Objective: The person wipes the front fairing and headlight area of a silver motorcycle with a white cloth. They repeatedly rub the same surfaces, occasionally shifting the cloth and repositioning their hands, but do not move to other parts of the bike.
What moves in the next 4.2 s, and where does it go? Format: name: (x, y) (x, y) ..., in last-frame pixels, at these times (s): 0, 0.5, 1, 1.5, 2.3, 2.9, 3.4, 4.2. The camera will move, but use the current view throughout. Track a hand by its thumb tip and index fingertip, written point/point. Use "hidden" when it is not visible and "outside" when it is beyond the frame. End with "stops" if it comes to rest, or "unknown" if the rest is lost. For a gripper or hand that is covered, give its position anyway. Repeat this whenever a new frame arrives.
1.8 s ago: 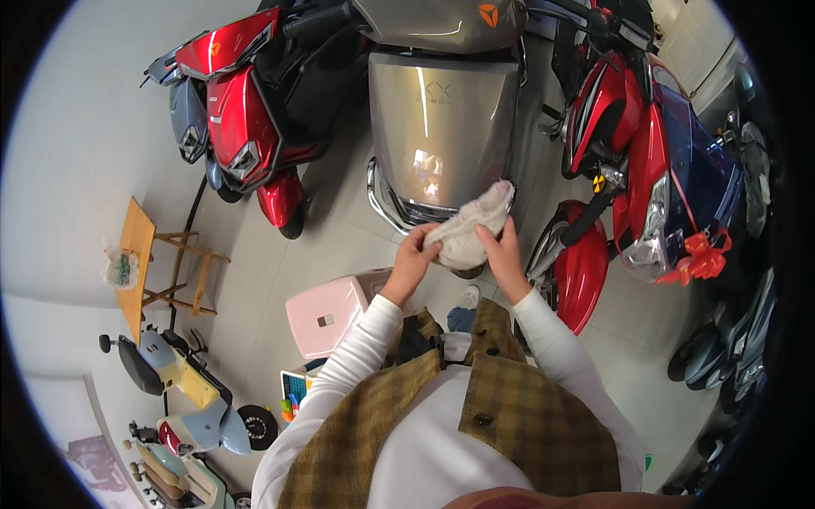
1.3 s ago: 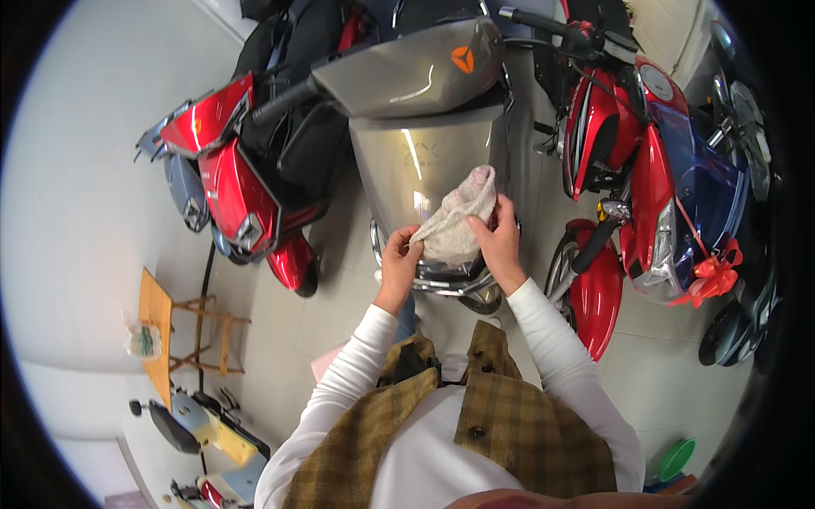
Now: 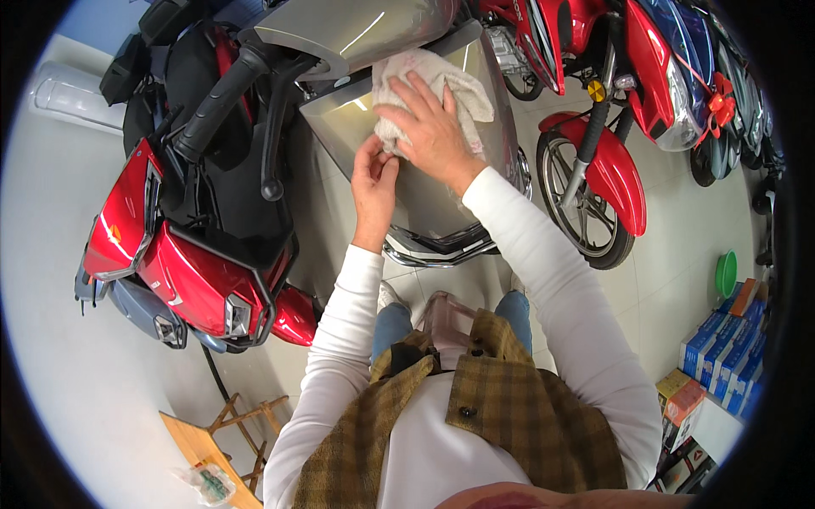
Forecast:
white cloth with pink markings: (430, 102) (426, 155) (400, 128) (346, 114) (390, 120) (461, 95) (444, 164) (389, 170)
left hand: (394, 160)/(380, 138) (409, 211)/(400, 195) (370, 262)/(369, 260) (405, 366)/(406, 367) (414, 370)/(414, 371) (400, 353)/(400, 352) (352, 270)/(340, 259) (369, 206)/(353, 194)
right hand: (399, 139)/(384, 115) (403, 195)/(391, 180) (377, 168)/(365, 159) (348, 160)/(321, 154) (398, 175)/(364, 155) (435, 104)/(451, 61) (416, 203)/(405, 170) (370, 208)/(361, 198)

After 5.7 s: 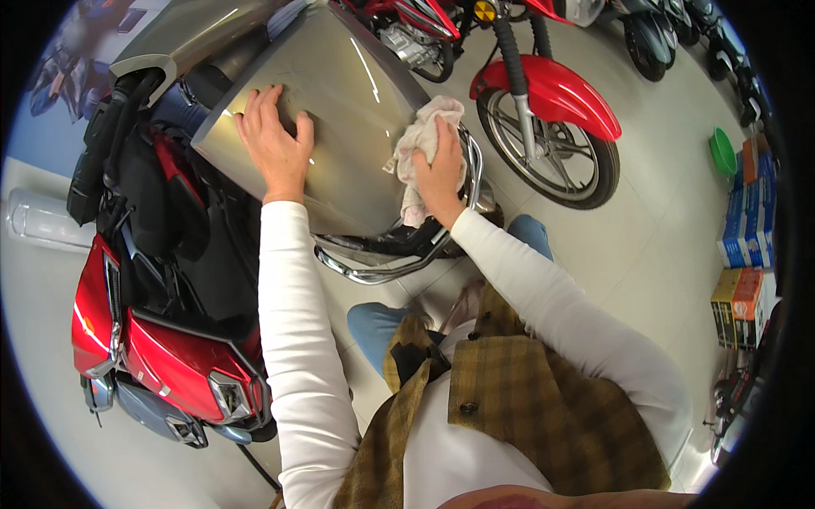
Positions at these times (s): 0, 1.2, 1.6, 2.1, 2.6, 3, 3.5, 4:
white cloth with pink markings: (424, 153) (437, 163) (458, 218) (436, 228) (471, 163) (433, 242) (337, 261) (389, 259)
left hand: (299, 113)/(279, 87) (352, 152)/(331, 132) (393, 267)/(378, 252) (427, 273)/(414, 254) (436, 277)/(430, 253) (410, 277)/(409, 268) (331, 275)/(315, 269) (387, 262)/(380, 253)
right hand: (415, 150)/(439, 117) (439, 160)/(453, 128) (461, 231)/(463, 202) (443, 249)/(428, 239) (476, 183)/(464, 174) (444, 262)/(426, 247) (336, 272)/(324, 246) (393, 262)/(387, 241)

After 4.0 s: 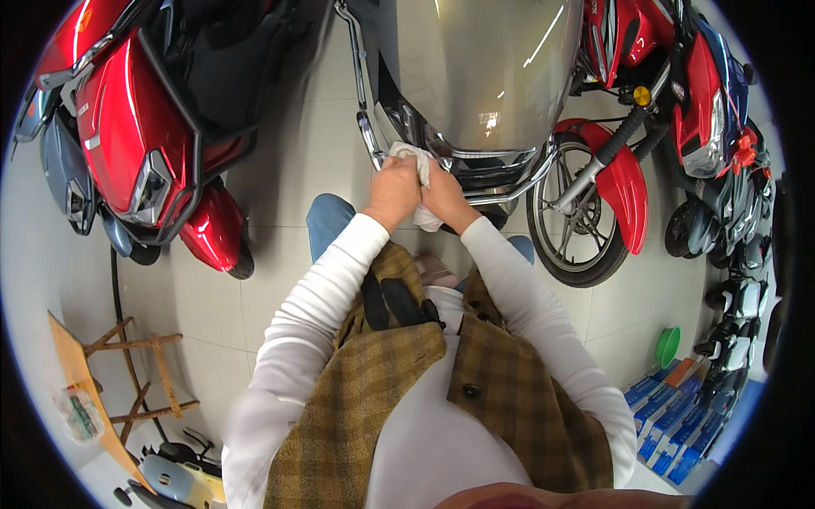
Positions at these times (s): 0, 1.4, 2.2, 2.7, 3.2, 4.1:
white cloth with pink markings: (415, 176) (421, 195) (389, 178) (344, 117) (361, 146) (456, 182)
left hand: (415, 176)/(415, 164) (406, 210)/(401, 198) (382, 179)/(397, 176) (346, 108)/(332, 103) (364, 147)/(344, 133) (441, 198)/(433, 169)
right hand: (416, 181)/(423, 161) (422, 213)/(415, 206) (400, 214)/(387, 187) (396, 225)/(388, 194) (403, 227)/(394, 203) (480, 157)/(491, 143)

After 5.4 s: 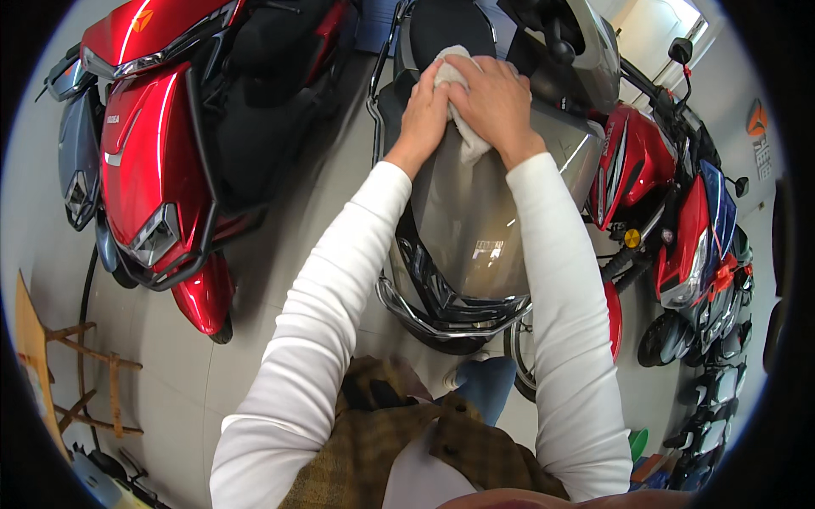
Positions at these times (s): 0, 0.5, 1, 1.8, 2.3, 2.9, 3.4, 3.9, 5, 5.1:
white cloth with pink markings: (460, 92) (438, 160) (457, 260) (495, 235) (519, 151) (568, 167) (531, 230) (576, 125) (526, 303) (533, 296)
left hand: (443, 84)/(438, 61) (408, 184)/(403, 167) (440, 287)/(436, 255) (476, 252)/(493, 228) (488, 180)/(485, 135) (511, 152)/(519, 124) (504, 140)/(509, 117) (504, 148)/(513, 124) (519, 235)/(536, 225) (521, 237)/(537, 227)
right hand: (455, 87)/(455, 64) (416, 190)/(413, 165) (447, 289)/(450, 266) (476, 261)/(498, 237) (474, 176)/(494, 144) (572, 189)/(586, 177) (517, 248)/(541, 228) (586, 141)/(595, 130) (522, 316)/(541, 303) (533, 304)/(550, 292)

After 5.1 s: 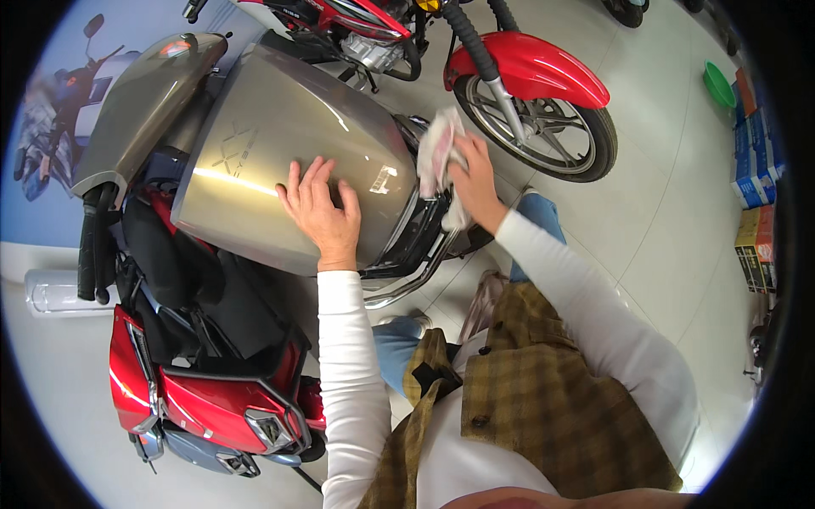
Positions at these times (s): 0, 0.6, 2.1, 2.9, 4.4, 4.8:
white cloth with pink markings: (442, 159) (438, 140) (460, 154) (471, 209) (404, 278) (464, 185)
left hand: (339, 180)/(329, 162) (345, 177)/(333, 161) (344, 174)/(338, 162) (346, 194)/(342, 183) (387, 295)/(383, 295) (403, 281)/(391, 274)
right hand: (451, 162)/(448, 135) (426, 130)/(424, 123) (457, 145)/(462, 125) (466, 213)/(475, 205) (429, 282)/(414, 269) (469, 184)/(461, 162)

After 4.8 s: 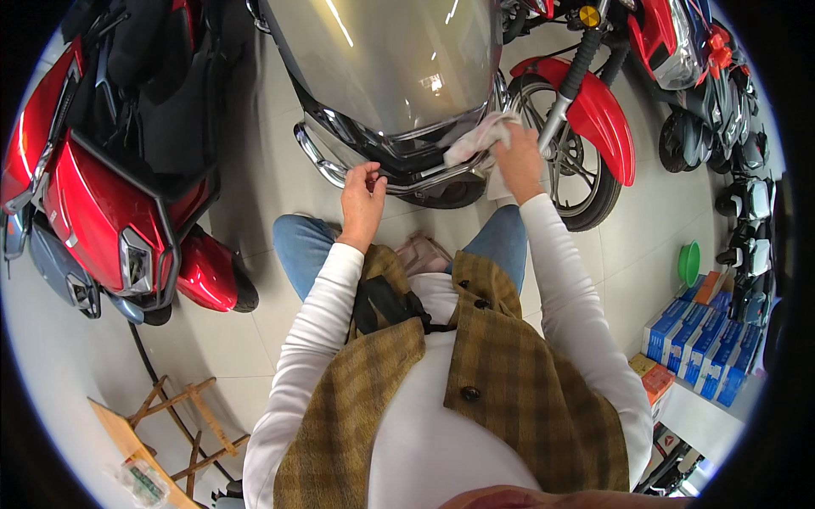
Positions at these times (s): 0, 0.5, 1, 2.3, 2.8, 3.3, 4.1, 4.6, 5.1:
white cloth with pink markings: (490, 144) (391, 172) (420, 176) (370, 165) (435, 178) (361, 174) (320, 167) (371, 179) (374, 93)
left hand: (382, 180)/(376, 166) (384, 180)/(372, 158) (400, 190)/(403, 164) (370, 173)/(366, 145) (434, 190)/(445, 162) (374, 183)/(349, 162) (318, 165)/(305, 155) (366, 185)/(348, 156) (328, 114)/(296, 86)
right hand: (495, 147)/(503, 126) (392, 184)/(402, 168) (425, 181)/(423, 165) (376, 177)/(381, 162) (434, 196)/(443, 173) (373, 211)/(371, 168) (372, 226)/(363, 191) (379, 204)/(377, 168) (407, 94)/(420, 52)

